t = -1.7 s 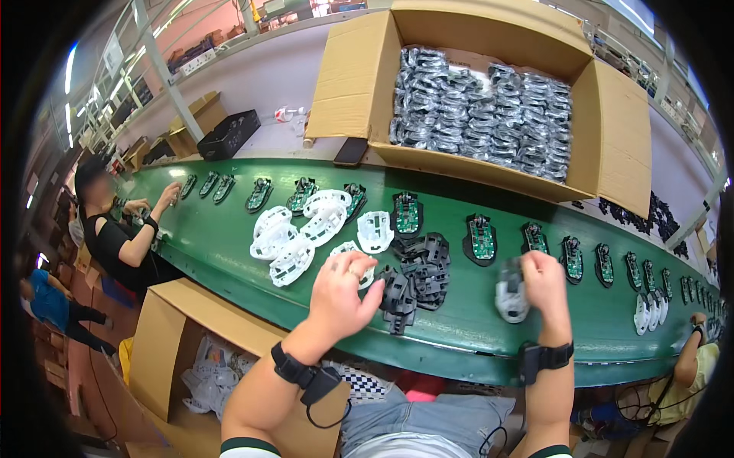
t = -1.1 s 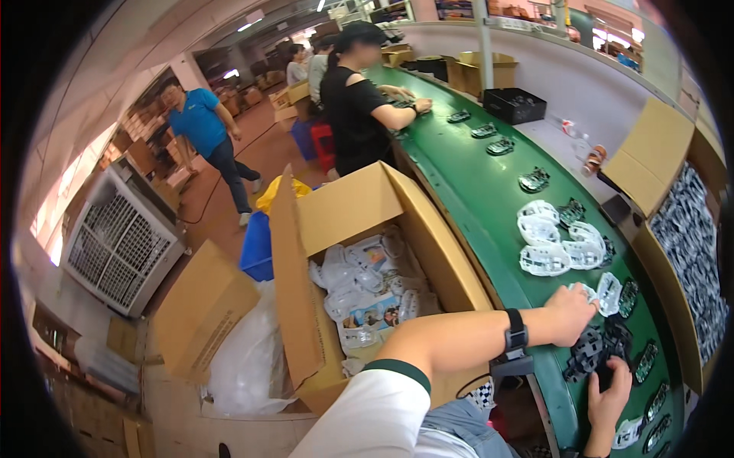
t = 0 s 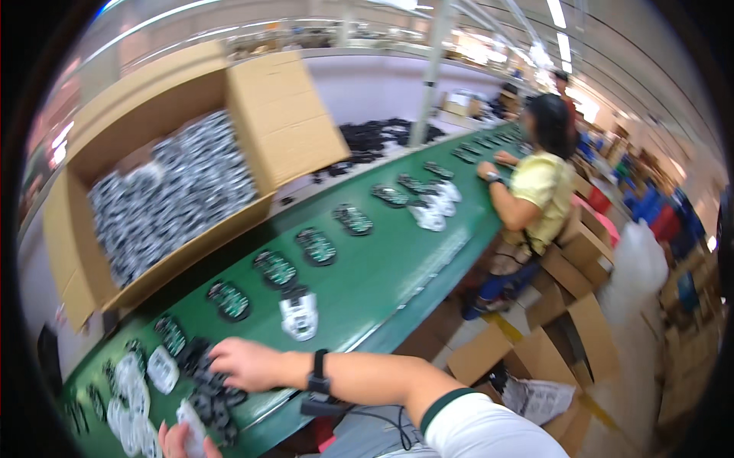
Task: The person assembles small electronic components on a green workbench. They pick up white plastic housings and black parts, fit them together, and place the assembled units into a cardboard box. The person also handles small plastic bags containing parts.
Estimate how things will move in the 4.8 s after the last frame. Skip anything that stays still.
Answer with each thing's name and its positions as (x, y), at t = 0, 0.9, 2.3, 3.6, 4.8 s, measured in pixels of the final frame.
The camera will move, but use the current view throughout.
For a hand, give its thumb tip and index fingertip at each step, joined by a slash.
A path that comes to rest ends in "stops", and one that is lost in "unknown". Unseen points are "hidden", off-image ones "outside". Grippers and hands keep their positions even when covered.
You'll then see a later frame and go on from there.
white mouse housing: (190, 427) (230, 392) (207, 414) (198, 220) (237, 410)
black plastic button piece: hidden (244, 365) (218, 396) (220, 227) (251, 403)
left hand: (204, 443)/(182, 424) (244, 406)/(216, 385) (224, 417)/(193, 393) (217, 401)/(190, 387) (252, 428)/(218, 396)
right hand: (228, 387)/(215, 372) (242, 360)/(221, 330) (239, 414)/(193, 378) (214, 236)/(214, 222) (254, 420)/(231, 394)

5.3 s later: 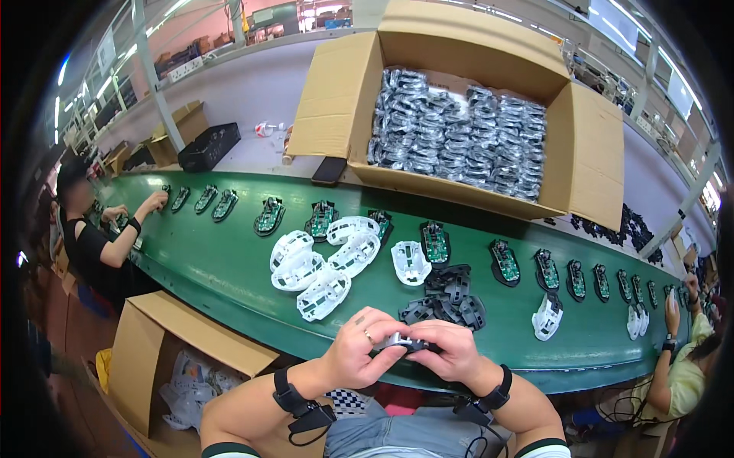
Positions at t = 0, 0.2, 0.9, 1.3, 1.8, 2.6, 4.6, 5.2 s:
white mouse housing: (396, 341) (393, 343) (390, 331) (363, 318) outside outside (392, 353) (400, 378)
black plastic button piece: (415, 345) (411, 345) (413, 328) (381, 324) outside outside (400, 353) (415, 384)
left hand: (400, 348)/(407, 332) (398, 346)/(400, 336) (397, 330)/(396, 328) (384, 335)/(378, 325) (403, 351)/(404, 343) (376, 365)/(377, 362) (397, 350)/(388, 346) (398, 387)/(406, 365)
right hand: (410, 354)/(409, 333) (408, 353)/(405, 336) (400, 349)/(401, 321) (365, 347)/(383, 310) outside outside (402, 362)/(398, 342) (411, 388)/(409, 376)

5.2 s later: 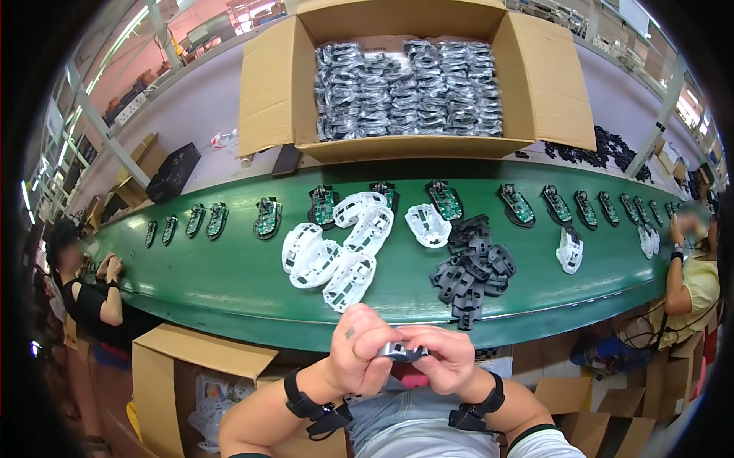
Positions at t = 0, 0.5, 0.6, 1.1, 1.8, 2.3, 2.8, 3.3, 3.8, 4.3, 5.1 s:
white mouse housing: (397, 349) (543, 268) (547, 263) (580, 261) stops
black plastic button piece: (414, 353) (554, 252) (547, 244) (582, 242) stops
pile of black plastic parts: (471, 270) (471, 270) (471, 270) (469, 282) (404, 291) (413, 313) (416, 289) (405, 291) (403, 290) (418, 295) (395, 285)
white mouse housing: (349, 282) (349, 282) (346, 276) (337, 261) (244, 296) stops
white mouse housing: (315, 263) (315, 263) (315, 263) (275, 272) (229, 274) stops
white mouse housing: (428, 226) (428, 226) (428, 226) (428, 226) (428, 226) (428, 226) (428, 226) (428, 226) (428, 226) (451, 214) (188, 298)
white mouse housing: (359, 206) (359, 206) (359, 206) (359, 206) (359, 206) (359, 206) (407, 202) (386, 215) (383, 208) (380, 200) (200, 249)
left hand: (393, 359)/(397, 334) (387, 315)/(382, 282) (395, 287)/(389, 247) (335, 299)/(349, 267) (243, 437)/(312, 364) (443, 281)/(408, 275) (428, 213)/(409, 182) (390, 222)/(385, 215) (407, 231)/(401, 225) (433, 228)/(420, 227) (216, 239)/(194, 231)
right hand: (411, 358)/(405, 345) (568, 242)/(558, 235) (552, 240)/(550, 239) (470, 310)/(473, 251) (414, 303)/(409, 259) (427, 268)/(432, 261) (432, 302)/(438, 286) (401, 320)/(399, 278) (390, 318)/(391, 276) (405, 313)/(410, 274) (392, 317)/(392, 277)

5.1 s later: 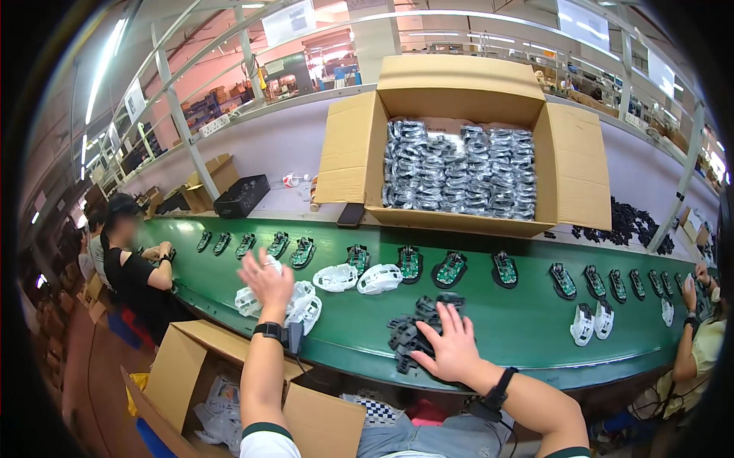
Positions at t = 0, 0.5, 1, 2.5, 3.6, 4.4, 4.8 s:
pile of black plastic parts: (422, 330) (388, 324) (351, 302) (362, 294) stops
white mouse housing: (380, 278) (388, 276) (323, 278) (399, 319) (401, 324) (393, 316) (474, 299)
black plastic button piece: hidden hidden hidden (436, 316) (413, 316) (408, 316) (482, 285)
white mouse housing: (249, 301) (275, 306) stops
white mouse housing: (271, 267) (291, 255) stops
white mouse housing: (336, 277) (332, 274) hidden (311, 261) stops
left hand: (279, 263)/(262, 251) (385, 285)/(372, 267) (325, 296)/(306, 269) (402, 341)/(396, 302) (415, 351)/(413, 317) (404, 331)/(396, 327) (386, 315)/(381, 299)
right hand: (414, 357)/(420, 325) (398, 335)/(388, 314) (347, 315)/(351, 295) (432, 339)/(436, 308) (411, 357)/(415, 329) (409, 343)/(409, 338) (465, 292)/(471, 272)

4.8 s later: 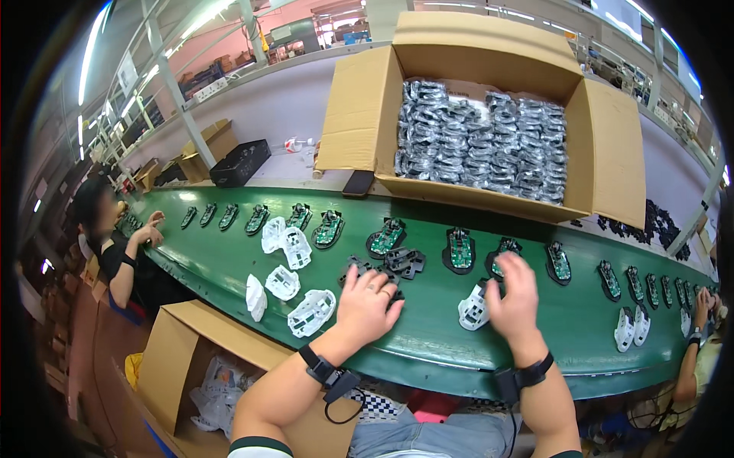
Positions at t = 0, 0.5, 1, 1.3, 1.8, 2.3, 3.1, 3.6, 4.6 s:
pile of black plastic parts: (376, 278) (382, 289) (434, 294) stops
white mouse housing: (311, 313) (311, 313) (311, 313) (336, 304) (426, 313) (420, 311) (417, 313) (428, 335) (415, 327)
black plastic button piece: hidden (424, 320) (441, 321) (433, 333) (449, 319) (462, 301) (435, 313) (447, 333) (436, 333)
left hand: (398, 304)/(394, 285) (408, 335)/(416, 334) (397, 301)/(390, 269) (347, 318)/(325, 292) (406, 335)/(418, 301) (404, 334)/(407, 290) (427, 329)/(415, 300) (437, 352)/(428, 320) (414, 348)/(411, 329)
right hand: (492, 283)/(501, 260) (431, 329)/(423, 300) (433, 333)/(435, 306) (424, 351)/(421, 318) (434, 335)/(444, 303) (447, 310)/(454, 285) (426, 340)/(438, 290) (419, 355)/(426, 331) (430, 344)/(428, 330)

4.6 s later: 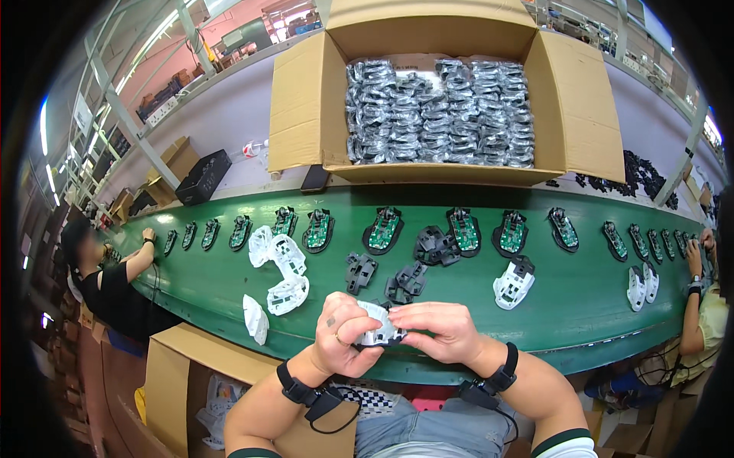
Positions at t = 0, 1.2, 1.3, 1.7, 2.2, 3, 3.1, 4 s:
white mouse housing: (375, 325) (515, 298) stops
black plastic button piece: (397, 330) (508, 277) stops
white mouse housing: (287, 294) hidden hidden (326, 296) (341, 290) (334, 291) (347, 288) (387, 321)
black plastic button piece: hidden hidden hidden (402, 297) (420, 288) (441, 286) (448, 276) (410, 313)
left hand: (384, 345)/(376, 325) (355, 304)/(352, 267) (349, 289)/(342, 254) (342, 298)/(315, 270) (351, 306)/(328, 265) (347, 305)/(325, 274) (358, 305)/(339, 267) (396, 348)/(396, 300)
right hand: (402, 338)/(397, 324) (376, 330)/(372, 306) (401, 312)/(394, 297) (417, 309)/(403, 299) (431, 294)/(424, 275) (443, 302)/(446, 271) (443, 293)/(444, 265) (400, 338)/(396, 298)

